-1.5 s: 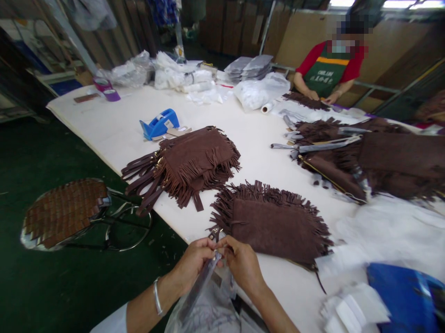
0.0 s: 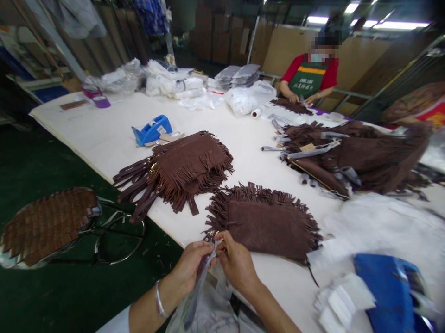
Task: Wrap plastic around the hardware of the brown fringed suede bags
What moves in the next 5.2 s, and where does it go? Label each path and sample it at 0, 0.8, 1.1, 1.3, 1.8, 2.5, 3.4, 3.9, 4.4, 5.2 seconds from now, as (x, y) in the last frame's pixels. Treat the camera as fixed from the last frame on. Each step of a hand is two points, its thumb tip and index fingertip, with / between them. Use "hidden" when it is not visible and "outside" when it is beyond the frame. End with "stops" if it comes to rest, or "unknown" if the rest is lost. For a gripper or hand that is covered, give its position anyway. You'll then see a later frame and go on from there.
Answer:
clear plastic sleeve on bag strap: (202, 273) (209, 264) (210, 261) (211, 262) (208, 267) (199, 279) (199, 280) (205, 276) (201, 285) (190, 297)
left hand: (216, 247)/(214, 250) (214, 247)/(213, 255) (217, 247)/(215, 253) (216, 242)/(217, 245) (221, 243)/(215, 250) (219, 257)/(219, 249) (219, 245)/(217, 251) (215, 252)/(215, 252) (218, 257)/(220, 257) (222, 274)/(220, 281)
right hand: (224, 254)/(217, 240) (222, 253)/(221, 255) (224, 254)/(222, 255) (225, 253)/(223, 255) (225, 253)/(224, 254) (225, 254)/(224, 255) (225, 254)/(225, 255) (224, 256)/(225, 259) (226, 253)/(224, 252) (225, 257)/(223, 257)

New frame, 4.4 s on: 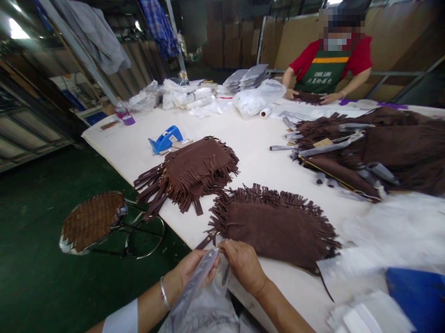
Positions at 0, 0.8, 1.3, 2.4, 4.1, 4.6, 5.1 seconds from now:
clear plastic sleeve on bag strap: (197, 279) (186, 289) (198, 282) (178, 286) (220, 253) (199, 278) (210, 257)
left hand: (215, 256)/(217, 256) (217, 272)/(216, 279) (216, 264)/(214, 260) (213, 258)/(216, 262) unknown
right hand: (223, 252)/(221, 252) (222, 256)/(220, 256) (222, 256)/(221, 258) (219, 254)/(217, 257) (214, 256)/(216, 268) (214, 261)/(213, 273) (219, 258)/(218, 265)

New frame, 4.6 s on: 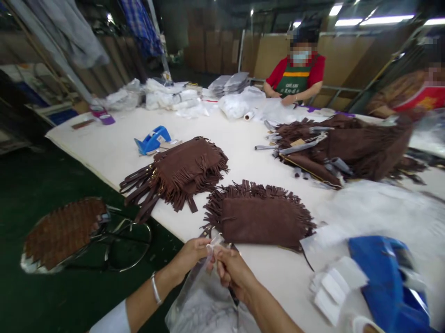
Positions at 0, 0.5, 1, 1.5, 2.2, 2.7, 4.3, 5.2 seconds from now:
clear plastic sleeve on bag strap: (203, 266) (210, 247) (201, 268) (193, 271) (195, 267) (195, 264) (193, 266) (201, 268)
left hand: (217, 249)/(221, 246) (211, 251)/(218, 242) (216, 243)/(216, 253) (218, 243)/(214, 252) (210, 240)/(216, 250) (211, 240)/(214, 249) (214, 241)/(214, 250) (214, 243)/(213, 250)
right hand: (216, 249)/(214, 260) (219, 246)/(219, 252) (240, 253)/(233, 252) (258, 254)/(253, 252) (229, 253)/(224, 251) (222, 252)/(219, 247) (218, 247)/(216, 254) (237, 231)/(226, 233)

